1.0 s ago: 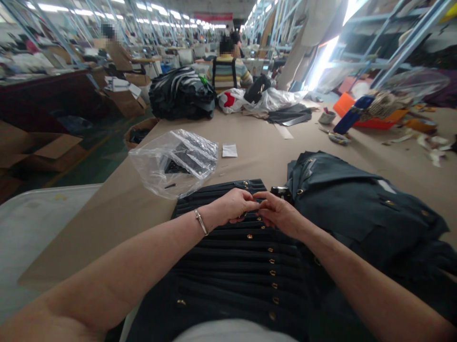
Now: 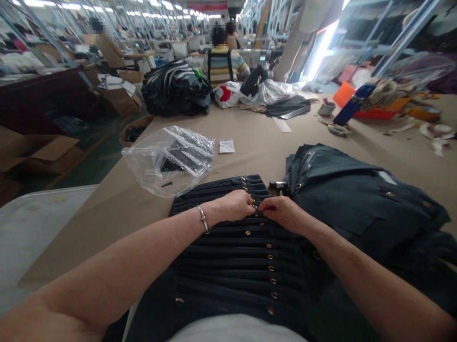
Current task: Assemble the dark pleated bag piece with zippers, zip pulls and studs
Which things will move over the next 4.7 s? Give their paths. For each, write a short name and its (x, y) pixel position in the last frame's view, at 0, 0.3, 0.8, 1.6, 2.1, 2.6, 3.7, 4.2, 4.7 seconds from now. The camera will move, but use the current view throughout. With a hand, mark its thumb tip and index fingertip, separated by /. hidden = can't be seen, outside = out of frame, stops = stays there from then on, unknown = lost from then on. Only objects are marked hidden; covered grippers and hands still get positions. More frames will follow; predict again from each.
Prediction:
handful of dark zip pulls: hidden hidden (233, 212) (235, 223) hidden hidden (234, 227) (232, 226) (231, 227)
left hand: (252, 211)/(247, 215) (249, 212)/(245, 216) (246, 203)/(243, 210) (253, 209)/(250, 213) (256, 218)/(252, 222) (255, 218)/(253, 224) (255, 191)/(255, 211) (251, 214)/(247, 217) (241, 228)/(240, 233)
right hand: (265, 212)/(258, 214) (264, 215)/(259, 215) (254, 209)/(252, 210) (259, 212)/(256, 209) (269, 220)/(262, 222) (268, 221)/(261, 224) (240, 223)/(236, 221) (257, 212)/(256, 213) (255, 229)/(250, 233)

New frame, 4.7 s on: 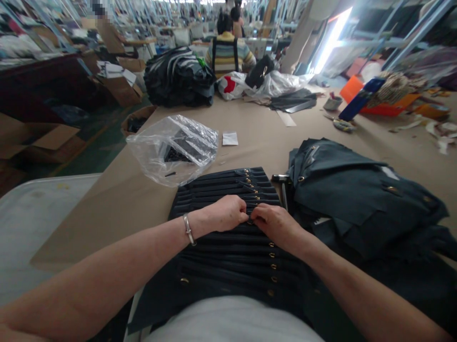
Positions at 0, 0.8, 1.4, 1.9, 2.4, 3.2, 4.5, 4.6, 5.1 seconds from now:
handful of dark zip pulls: (235, 214) (232, 214) (235, 227) hidden hidden (238, 223) hidden hidden hidden
left hand: (245, 217)/(243, 221) (248, 187)/(250, 203) (259, 205)/(256, 219) (271, 229)/(262, 234) (271, 229)/(263, 234) (253, 195)/(250, 208) (276, 246)/(269, 250) (275, 248)/(269, 253) (269, 239)/(261, 249)
right hand: (257, 218)/(252, 222) (240, 225)/(236, 212) (264, 216)/(264, 215) (280, 232)/(275, 236) (279, 231)/(274, 234) (257, 236)/(257, 232) (280, 242)/(273, 240) (280, 245)/(275, 246) (280, 243)/(275, 245)

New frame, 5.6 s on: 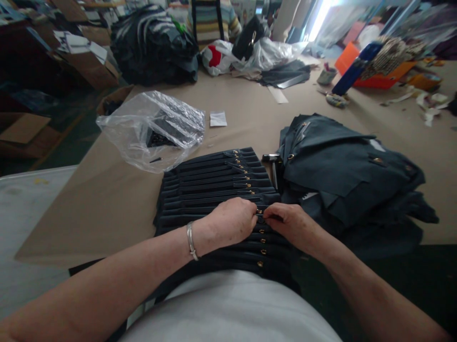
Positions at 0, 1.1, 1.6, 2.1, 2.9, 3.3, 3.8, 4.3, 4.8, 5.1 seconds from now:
left hand: (258, 216)/(251, 223) (251, 219)/(242, 222) (255, 189)/(257, 207) (261, 212)/(256, 226) (258, 227)/(250, 234) (255, 227)/(249, 232) (255, 192)/(258, 209) (257, 190)/(259, 209) (261, 234)/(249, 245) (259, 236)/(251, 243)
right hand: (269, 218)/(264, 221) (270, 218)/(267, 221) (240, 227)/(237, 219) (262, 220)/(269, 226) (271, 229)/(266, 233) (270, 230)/(265, 233) (252, 224)/(251, 222) (248, 208)/(252, 210) (269, 239)/(265, 239) (272, 239)/(266, 242)

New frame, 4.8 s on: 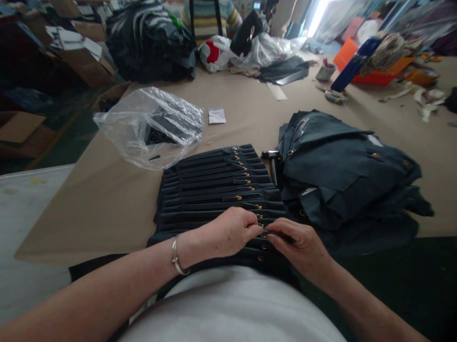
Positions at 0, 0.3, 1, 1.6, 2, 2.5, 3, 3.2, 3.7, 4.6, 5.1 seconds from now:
left hand: (262, 228)/(250, 239) (260, 230)/(251, 238) (263, 212)/(252, 223) (253, 181)/(262, 205) (265, 219)/(258, 234) (263, 243)/(255, 249) (259, 233)/(248, 239) (247, 178)/(254, 201) (234, 178)/(249, 194) (266, 253)/(259, 262) (261, 253)/(252, 261)
right hand: (269, 233)/(265, 233) (272, 234)/(266, 236) (267, 227)/(263, 228) (236, 229)/(238, 232) (269, 227)/(267, 225) (272, 244)/(264, 247) (272, 239)/(268, 242) (251, 233)/(246, 222) (235, 220)/(230, 213) (268, 260)/(265, 256) (270, 257)/(261, 260)

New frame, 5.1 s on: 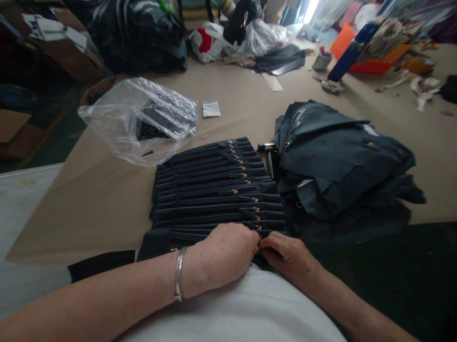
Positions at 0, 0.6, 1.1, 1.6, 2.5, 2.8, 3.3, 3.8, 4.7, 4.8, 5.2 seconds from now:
small mallet with yellow tip: (271, 162) (271, 162) (271, 162) (271, 162) (273, 151) (289, 115) (259, 149) (254, 156) (265, 166) (276, 163) (278, 169)
left hand: (258, 246)/(249, 254) (247, 246)/(249, 251) (227, 212)/(217, 217) (140, 118)/(144, 124) (238, 155)/(227, 142) (239, 161)/(229, 148) (233, 166)/(226, 150) stops
right hand: (267, 249)/(259, 252) (267, 248)/(261, 250) (266, 246)/(266, 254) (270, 194)/(267, 198) (279, 172)/(275, 158) (286, 146)/(279, 143) (275, 168)/(269, 156) (271, 172)/(266, 161) (282, 190)/(276, 175) (284, 192)/(281, 175) (289, 201)/(285, 182)

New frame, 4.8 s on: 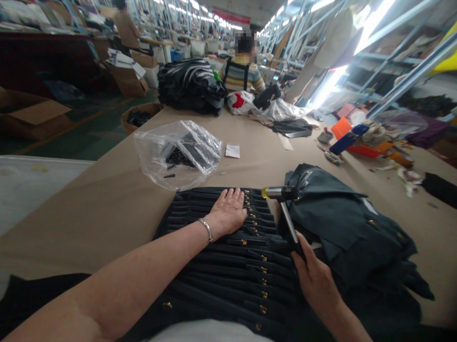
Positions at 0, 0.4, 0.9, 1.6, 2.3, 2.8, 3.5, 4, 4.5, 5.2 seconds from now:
small mallet with yellow tip: (288, 219) (291, 226) (289, 222) (286, 233) (285, 246) (295, 243) (274, 234) (271, 235) (283, 257) (302, 249)
stack of dark zippered bag panels: (221, 258) (221, 258) (221, 258) (221, 258) (221, 258) (221, 258) (216, 246) stops
left hand: (245, 209)/(243, 194) (245, 210)/(242, 194) (244, 201)/(241, 186) (253, 245)/(248, 220) (252, 245)/(248, 220) (252, 243)/(248, 218) (240, 229)/(233, 205) (238, 230)/(231, 206) (254, 252)/(251, 226) (248, 251)/(247, 227)
right hand: (293, 251)/(291, 231) (299, 263)/(295, 240) (301, 257)/(297, 237) (300, 274)/(296, 248) (300, 289)/(295, 261) (303, 287)/(299, 258) (288, 265)/(282, 244) (287, 262)/(281, 240) (298, 296)/(292, 270) (309, 293)/(310, 262)

